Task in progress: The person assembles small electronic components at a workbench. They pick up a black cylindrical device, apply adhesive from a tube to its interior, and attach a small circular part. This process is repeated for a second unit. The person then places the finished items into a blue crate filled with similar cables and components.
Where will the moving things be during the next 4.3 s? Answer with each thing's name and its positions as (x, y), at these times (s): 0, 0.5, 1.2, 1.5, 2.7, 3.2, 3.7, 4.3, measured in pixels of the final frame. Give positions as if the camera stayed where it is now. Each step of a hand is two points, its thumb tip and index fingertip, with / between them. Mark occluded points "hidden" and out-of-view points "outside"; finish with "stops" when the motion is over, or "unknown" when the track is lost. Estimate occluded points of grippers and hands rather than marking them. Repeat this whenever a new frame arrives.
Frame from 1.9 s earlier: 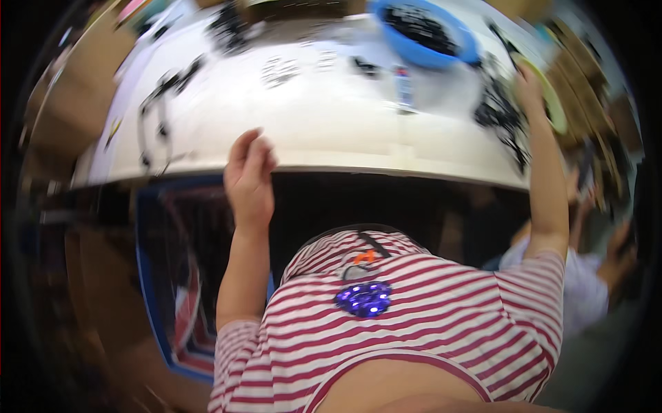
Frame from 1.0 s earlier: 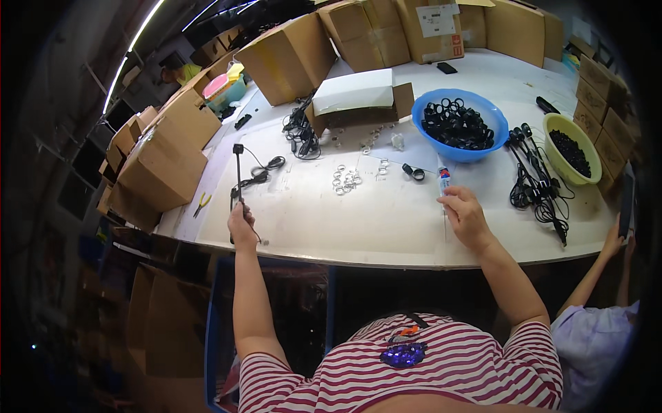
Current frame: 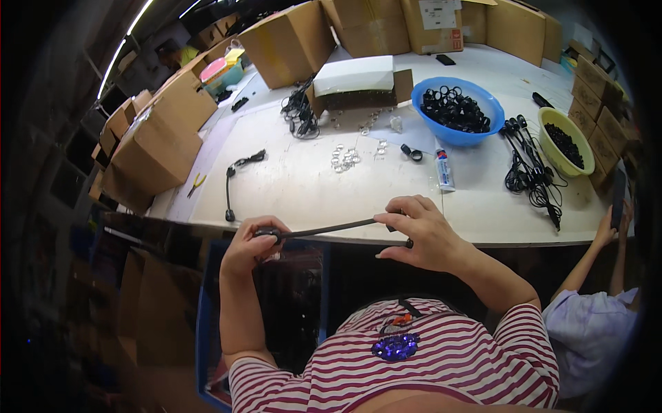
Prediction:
black gooseneck lamp with cable: (331, 228) (329, 228) (353, 256) (347, 245) (397, 281) (416, 285) stops
left hand: (273, 241)/(286, 235) (217, 261)/(223, 246) (325, 239)/(334, 218) (353, 245)/(356, 228) (378, 268)/(379, 266) (395, 273)/(397, 272) (394, 262)/(400, 262) (395, 274)/(393, 275)
right hand: (387, 252)/(383, 219) (384, 251)/(382, 265) (398, 283)/(395, 278) (406, 276)/(395, 266) (396, 267)/(396, 268) (408, 272)/(411, 274) (412, 271)/(407, 263) (406, 273)/(404, 268)

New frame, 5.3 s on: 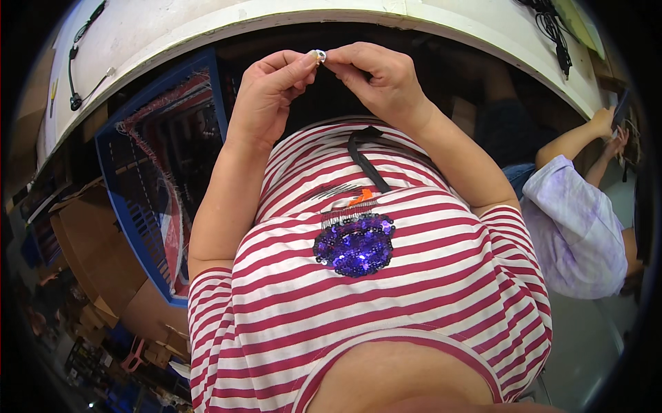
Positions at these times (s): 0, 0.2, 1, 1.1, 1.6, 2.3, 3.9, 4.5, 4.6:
black gooseneck lamp with cable: (346, 81) (337, 73) (273, 39) (267, 31) (259, 10) (264, 9) (296, 33) (283, 44) (283, 47)
white adhesive tube: outside outside outside outside outside (329, 24) (354, 69) (437, 19) (431, 22)
left hand: (308, 59)/(313, 64) (310, 60)/(315, 68) (301, 33)/(296, 31) (295, 26)/(293, 24) (301, 8)/outside (317, 5)/outside (346, 40)/(337, 32) (318, 55)/(315, 44) (315, 60)/(311, 48)
right hand: (335, 68)/(329, 57) (330, 65)/(325, 53) (354, 39)/(337, 34) outside outside (342, 18)/(352, 18) (343, 26)/(361, 42) outside/(400, 28) outside/(401, 34)

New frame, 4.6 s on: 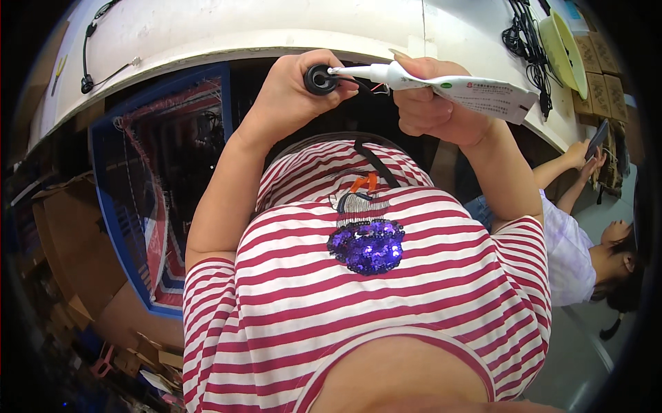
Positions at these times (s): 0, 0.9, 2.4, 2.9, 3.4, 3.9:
black gooseneck lamp with cable: (321, 80) (317, 85) (315, 43) (320, 38) (327, 53) (336, 84)
white adhesive tube: (450, 88) (403, 112) outside stops
left hand: (346, 96)/(345, 86) (345, 99)/(343, 87) (345, 44)/(343, 4) (370, 40)/outside (381, 64)/(378, 18) (366, 84)/(376, 66)
right hand: (404, 54)/(430, 97) (360, 78)/(354, 97) (345, 122)/(334, 90) (333, 118)/(340, 121) (323, 127)/(330, 130) (333, 118)/(325, 113)

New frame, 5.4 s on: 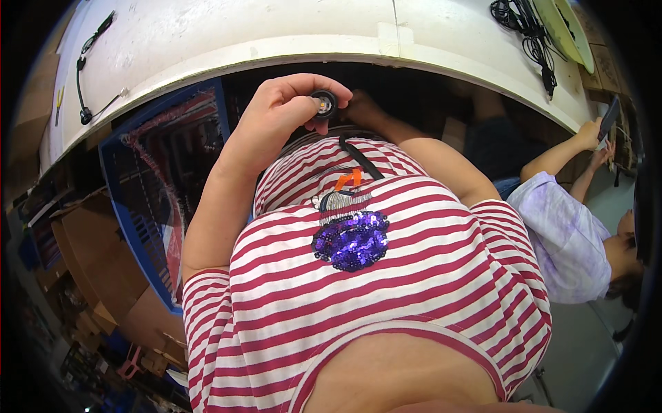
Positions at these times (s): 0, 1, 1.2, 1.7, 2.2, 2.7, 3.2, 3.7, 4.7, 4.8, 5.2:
black gooseneck lamp with cable: (324, 105) (200, 101) (201, 87) (229, 68) (271, 58) (281, 62) (255, 69) (266, 63) (304, 73) (311, 82) (310, 84)
small clear round lens: hidden hidden hidden (280, 2) (267, 49) (282, 55) (254, 62) (266, 56) hidden hidden hidden
black retaining ring: outside outside outside outside outside outside outside outside (326, 62) (333, 71) (332, 78)
left hand: (318, 106)/(344, 94) (218, 111)/(218, 68) (215, 102)/(215, 61) (226, 81)/(257, 55) (283, 73)/(291, 60) (291, 75)/(303, 62) (260, 84)/(281, 68) (274, 78)/(290, 62) (317, 93)/(320, 78) (318, 99)/(324, 84) (323, 97)/(328, 79)
right hand: (333, 113)/(330, 107) outside outside (283, 8)/outside (283, 52)/(264, 36) outside outside (303, 5)/outside (325, 89)/(295, 51) (333, 93)/(300, 56) (341, 85)/(304, 62)

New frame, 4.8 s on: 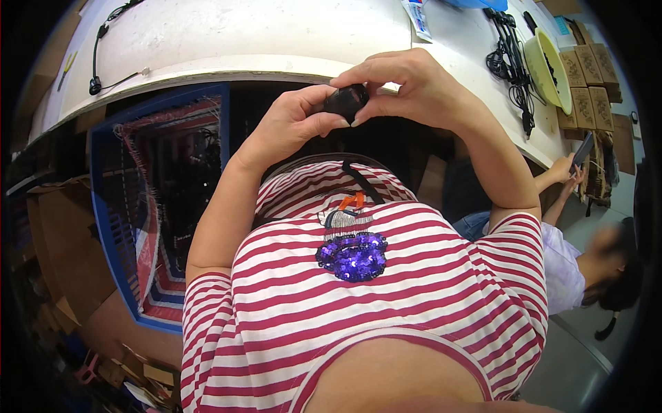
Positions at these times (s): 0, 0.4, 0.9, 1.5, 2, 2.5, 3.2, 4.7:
black gooseneck lamp with cable: (340, 102) (340, 104) (344, 95) (347, 96) (350, 97) (352, 98) (354, 105) (355, 108)
left hand: (342, 119)/(346, 107) (347, 118)/(351, 103) (345, 113)/(350, 101) (348, 117)/(356, 101) (352, 116)/(356, 106) (353, 118)/(356, 110) stops
right hand: (360, 115)/(341, 78) (368, 110)/(346, 83) (372, 102)/(350, 75) (376, 101)/(355, 75) (371, 102)/(357, 74) (369, 110)/(365, 76) (373, 122)/(362, 85) (379, 123)/(361, 88)

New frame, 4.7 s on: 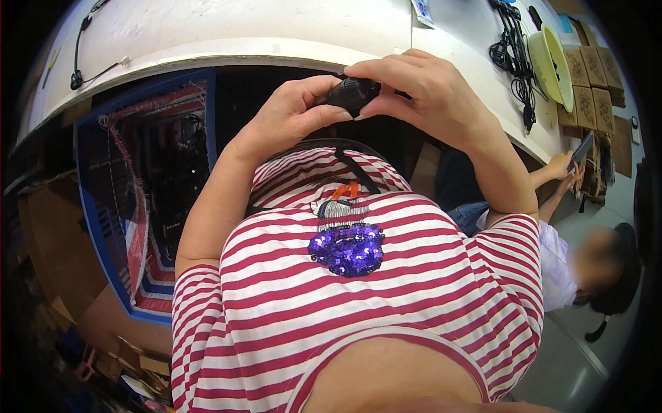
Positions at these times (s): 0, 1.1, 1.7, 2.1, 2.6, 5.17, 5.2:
black gooseneck lamp with cable: (349, 95) (351, 95) (352, 95) (356, 106) (357, 100) (520, 70) (517, 65)
black retaining ring: (364, 90) (367, 90) (368, 90) (373, 101) (374, 95) hidden hidden
left hand: (344, 116)/(351, 101) (352, 117)/(356, 102) (352, 118)/(356, 102) (355, 126)/(360, 114) (358, 123)/(358, 110) (153, 18)/(145, 7) (132, 26)/(120, 18)
right hand: (375, 112)/(357, 74) (368, 113)/(365, 72) (370, 114)/(368, 73) (377, 123)/(370, 85) (367, 123)/(386, 88) (534, 61)/(533, 49) (532, 60)/(531, 48)

